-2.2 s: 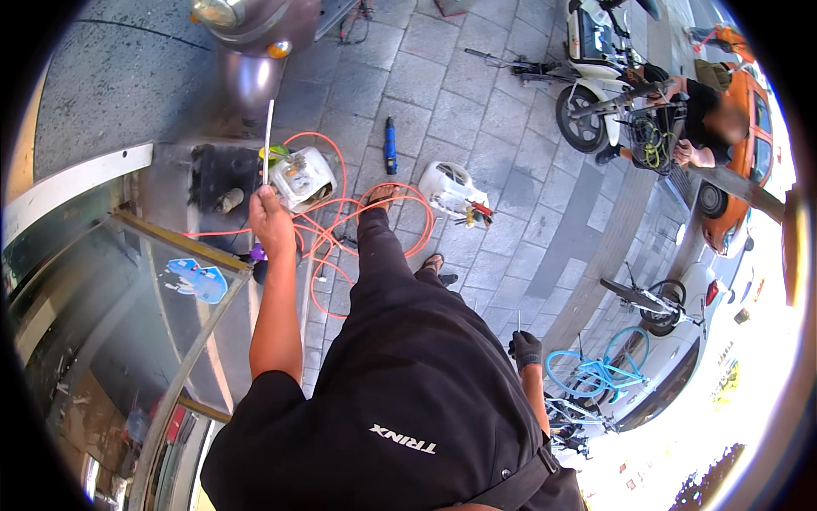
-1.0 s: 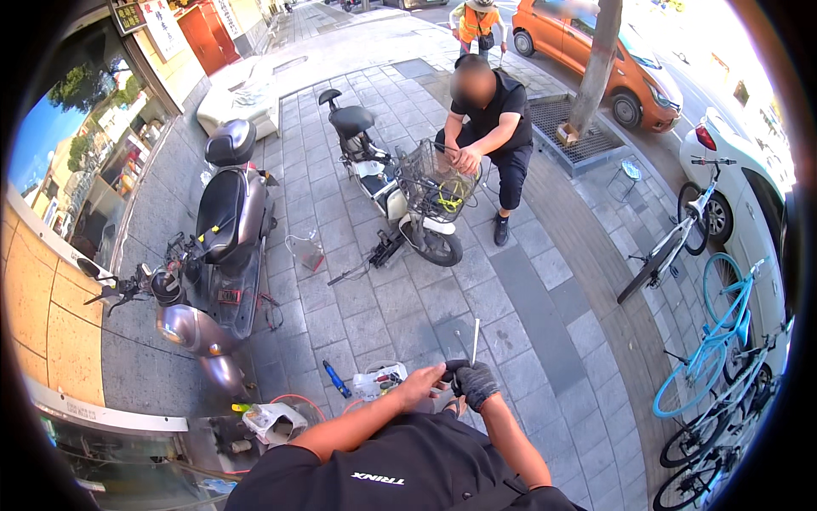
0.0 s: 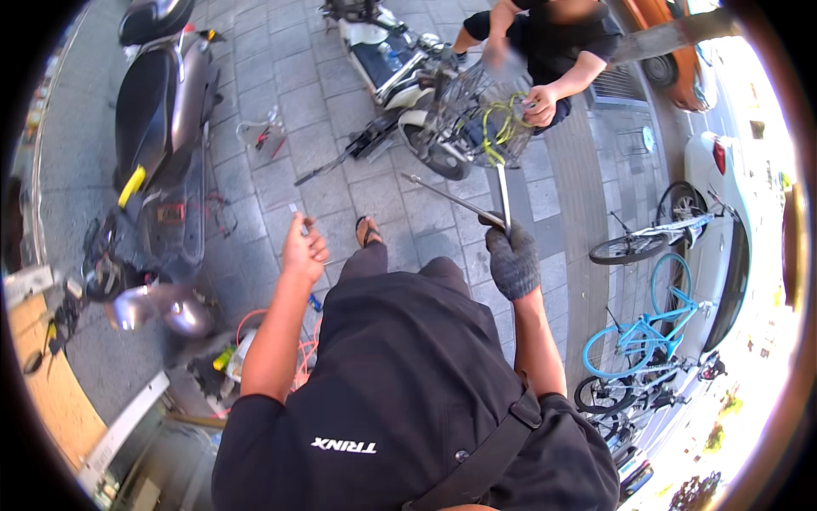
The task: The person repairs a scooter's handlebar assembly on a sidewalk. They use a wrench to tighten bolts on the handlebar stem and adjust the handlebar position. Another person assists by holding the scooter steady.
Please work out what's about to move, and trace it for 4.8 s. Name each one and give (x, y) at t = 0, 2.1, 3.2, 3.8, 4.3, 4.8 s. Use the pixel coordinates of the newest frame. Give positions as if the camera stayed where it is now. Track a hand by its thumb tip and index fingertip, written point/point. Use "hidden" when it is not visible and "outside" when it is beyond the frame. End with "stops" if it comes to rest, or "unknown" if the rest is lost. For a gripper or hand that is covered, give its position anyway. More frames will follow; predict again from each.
T-handle socket wrench: (475, 210) (480, 0) outside outside outside outside
small metal hex key: (297, 217) outside outside outside (444, 4) hidden
left hand: (297, 212)/(310, 223) outside/(332, 7) outside outside outside/(433, 11) outside
right hand: (493, 231)/(486, 219) (466, 1)/(472, 13) outside (496, 2)/outside outside (437, 16)/(443, 13)

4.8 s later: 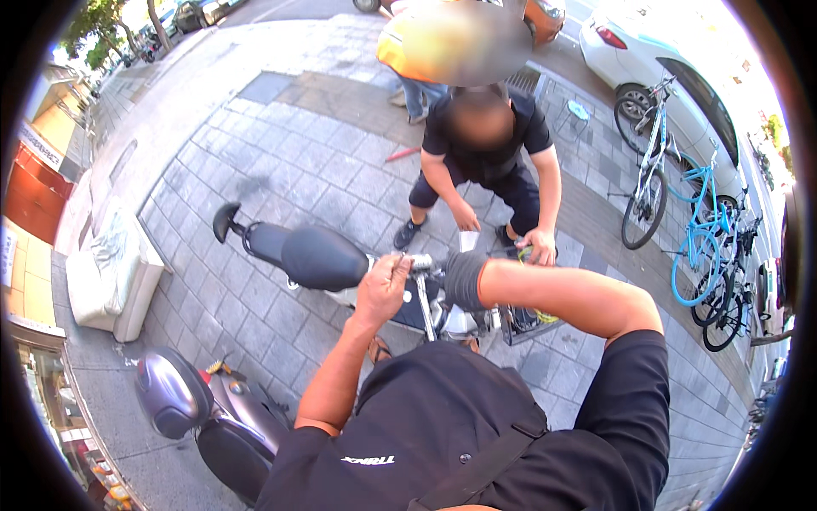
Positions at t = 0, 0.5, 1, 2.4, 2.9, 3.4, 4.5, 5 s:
T-handle socket wrench: (447, 264) (437, 262) (438, 282) (453, 301) (442, 298) (451, 277) (448, 283) (463, 280)
left hand: (405, 262)/(408, 262) (408, 258)/(417, 263) (437, 273)/(450, 276) (454, 272)/(465, 279) (464, 280)/(474, 284) (458, 284)/(469, 283) (472, 292)/(472, 289) (469, 297)/(473, 291)
right hand: (458, 308)/(452, 291) (462, 278)/(466, 266) (462, 280)/(450, 272) (452, 266)/(446, 254) (462, 279)/(453, 265) (465, 297)/(450, 282) (467, 258)/(476, 248) (493, 238)/(495, 237)

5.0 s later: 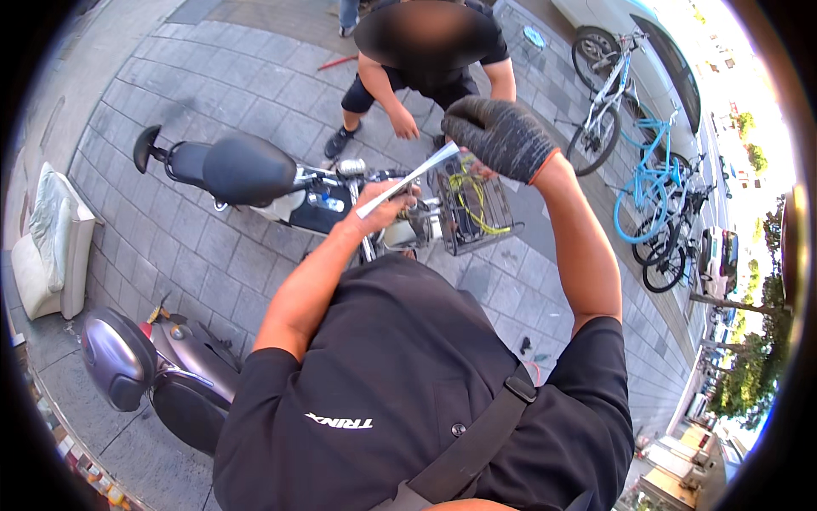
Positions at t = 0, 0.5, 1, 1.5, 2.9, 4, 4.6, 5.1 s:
T-handle socket wrench: (406, 181) (412, 179) (407, 184) (375, 157) (353, 186) (391, 190) (383, 181) (393, 189)
small metal hex key: hidden hidden hidden hidden (363, 181) (399, 185) hidden hidden
left hand: (413, 200)/(417, 194) (413, 198)/(414, 191) (413, 202)/(413, 194) (398, 173)/(392, 171) (387, 183)/(381, 179) (409, 188)/(404, 183) (401, 182)/(397, 179) (409, 193)/(407, 193)
right hand: (450, 125)/(451, 127) (484, 129)/(481, 126) (498, 167)/(491, 171) (500, 203)/(494, 208) (489, 219)/(485, 223) (486, 211)/(482, 215) stops

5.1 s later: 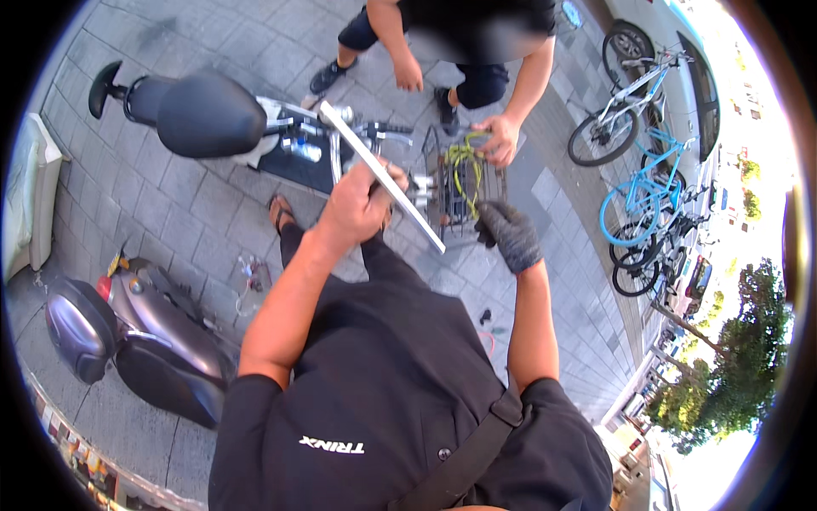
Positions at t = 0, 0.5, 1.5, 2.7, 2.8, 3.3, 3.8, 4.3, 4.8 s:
T-handle socket wrench: (382, 176) (404, 183) (402, 185) (341, 185) (337, 185) (367, 178) (546, 259) (505, 333) (508, 314)
small metal hex key: hidden hidden hidden hidden hidden hidden (334, 184) (398, 191) (387, 191)
left hand: (401, 184)/(399, 184) (402, 195)/(405, 186) (405, 193)/(412, 179) (403, 174)/(395, 167) (402, 186)/(400, 171) (402, 194)/(398, 174) (346, 185)/(348, 182) (395, 197)/(403, 178) (386, 192)/(395, 175)
right hand: (484, 210)/(477, 210) (331, 101)/outside (413, 188)/(392, 170) (357, 107)/(337, 40) (378, 136)/(365, 91) (400, 199)/(408, 177) (620, 268)/(605, 267) (541, 352)/(528, 355) (540, 345)/(529, 341)

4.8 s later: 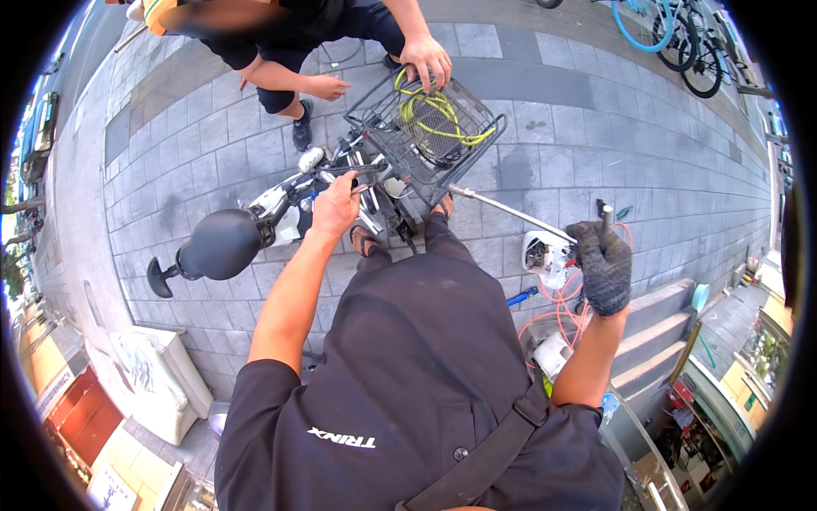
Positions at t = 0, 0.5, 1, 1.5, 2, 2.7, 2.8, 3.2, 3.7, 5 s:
T-handle socket wrench: (523, 217) (412, 203) (333, 254) (361, 246) (354, 210) (378, 168) (400, 146) (377, 180) (395, 178) (429, 198)
small metal hex key: (360, 189) (358, 207) (320, 233) (293, 252) (276, 270) (282, 260) (281, 260) (287, 256) (322, 229) hidden
left hand: (359, 190)/(355, 173) (358, 198)/(371, 202) (318, 210)/(337, 217) (302, 254)/(307, 266) (283, 268)/(287, 274) (291, 258)/(294, 260) (291, 259)/(295, 260) (295, 256)/(299, 258) (333, 229)/(333, 217) (339, 192)/(330, 175)
right hand: (585, 229)/(574, 231) (466, 232)/(459, 231) (374, 331)/(358, 287) (386, 262)/(401, 259) (377, 236)/(387, 231) (406, 203)/(407, 200) (414, 194)/(413, 193) (401, 217)/(402, 214) (411, 223)/(412, 225) (449, 255)/(455, 254)

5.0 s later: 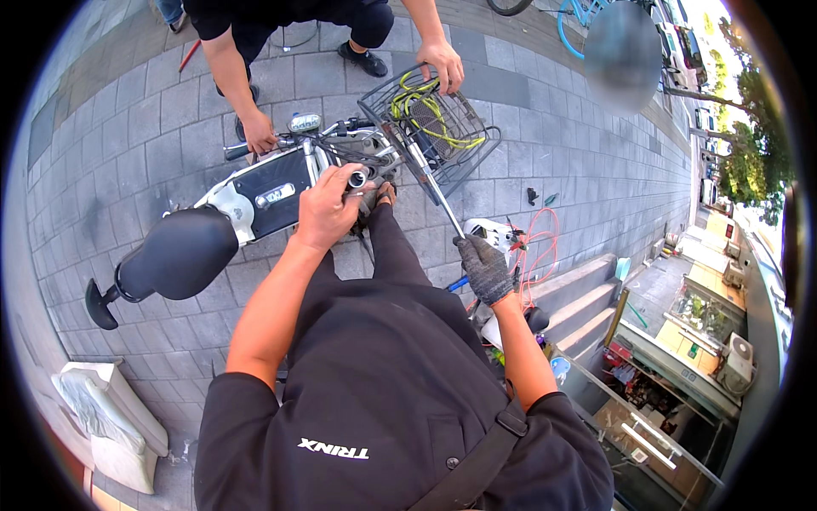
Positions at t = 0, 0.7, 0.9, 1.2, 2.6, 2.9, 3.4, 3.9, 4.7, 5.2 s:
T-handle socket wrench: (437, 192) (455, 184) (459, 171) (473, 159) (475, 168) (534, 154) (481, 234) (469, 230) (456, 236) (401, 279)
small metal hex key: hidden hidden hidden hidden (300, 327) (290, 325) (314, 330) (298, 317) (348, 261) (390, 286)
short metal stem tube: (357, 180) (314, 185) (305, 206) (290, 270) (297, 273) stops
left hand: (366, 183)/(357, 164) (280, 204)/(288, 199) (286, 234)/(293, 223) (299, 300)/(294, 294) (309, 322)/(312, 325) (298, 317)/(303, 323) (322, 323)/(323, 327) (307, 316)/(307, 316) (340, 243)/(346, 243) (393, 272)/(404, 272)
right hand: (463, 245)/(460, 243) (482, 229)/(478, 225) (490, 214)/(485, 211) (502, 193)/(495, 190) (500, 210)/(496, 211) (527, 190)/(516, 192) (487, 250)/(488, 250) (476, 235)/(472, 234) (456, 246)/(458, 247) (406, 295)/(407, 287)

